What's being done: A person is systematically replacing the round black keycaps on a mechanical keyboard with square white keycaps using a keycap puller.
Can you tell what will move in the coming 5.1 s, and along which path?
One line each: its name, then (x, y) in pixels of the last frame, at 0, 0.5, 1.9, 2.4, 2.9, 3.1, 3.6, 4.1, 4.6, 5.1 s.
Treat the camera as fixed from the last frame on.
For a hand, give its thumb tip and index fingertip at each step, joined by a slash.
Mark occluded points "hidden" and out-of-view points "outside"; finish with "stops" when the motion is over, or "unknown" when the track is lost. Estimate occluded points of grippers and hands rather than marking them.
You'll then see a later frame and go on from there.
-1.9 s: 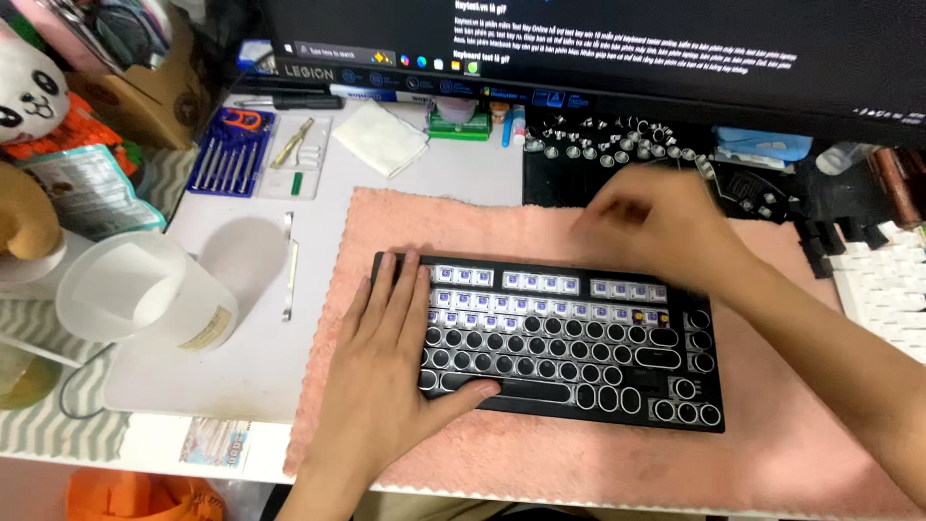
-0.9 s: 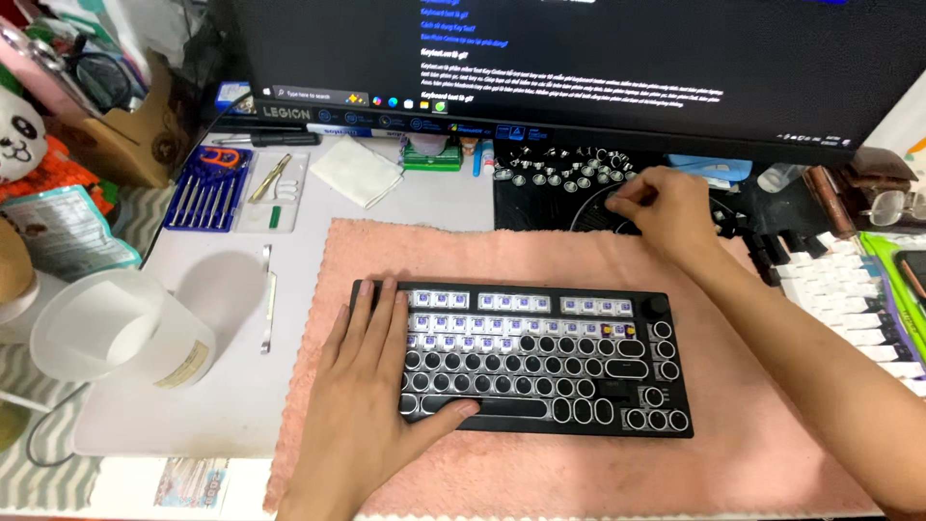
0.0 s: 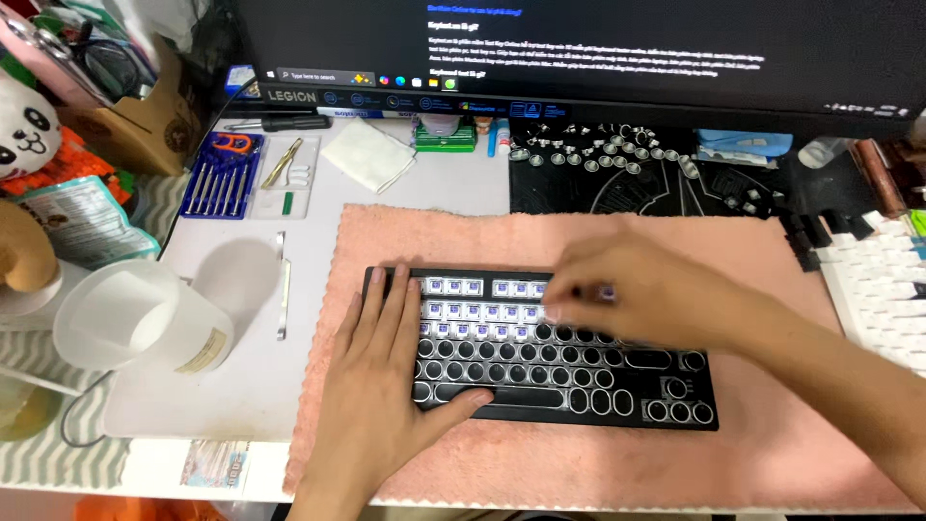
round black keycap: (564, 333) hidden (559, 335) (666, 181) (648, 165) hidden hidden hidden hidden hidden
round black keycap: (584, 336) (584, 336) (584, 336) (584, 336) (584, 336) (584, 336) (584, 330) (688, 197) (676, 182) (697, 151)
right hand: (549, 320)/(545, 324) (526, 335)/(536, 343) (557, 333)/(561, 339) (661, 184)/(666, 184) (644, 168)/(657, 170) (617, 221)/(620, 214) (578, 333)/(582, 330) (686, 200)/(691, 204) (678, 186)/(681, 188) (706, 151)/(689, 149)

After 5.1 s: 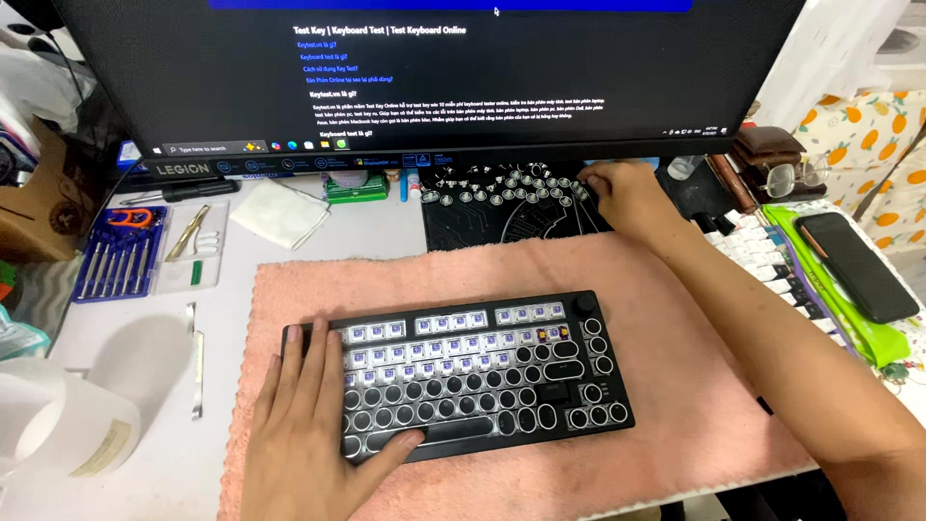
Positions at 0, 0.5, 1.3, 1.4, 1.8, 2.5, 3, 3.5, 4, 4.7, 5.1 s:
round black keycap: (524, 355) (524, 355) (524, 355) (524, 355) (524, 354) (577, 209) (578, 194) hidden hidden hidden hidden
round black keycap: (543, 352) (543, 352) (543, 352) (543, 352) (543, 352) (543, 352) (543, 352) (541, 352) (550, 280) (583, 190) hidden
right hand: (592, 176)/(578, 176) (585, 197)/(577, 175) (569, 192)/(573, 174) (567, 202)/(569, 187) (526, 348)/(524, 351) (573, 207)/(583, 218) (580, 201)/(584, 198) (535, 356)/(538, 356) (545, 277)/(545, 284) (584, 225)/(580, 227) (552, 352)/(550, 356)

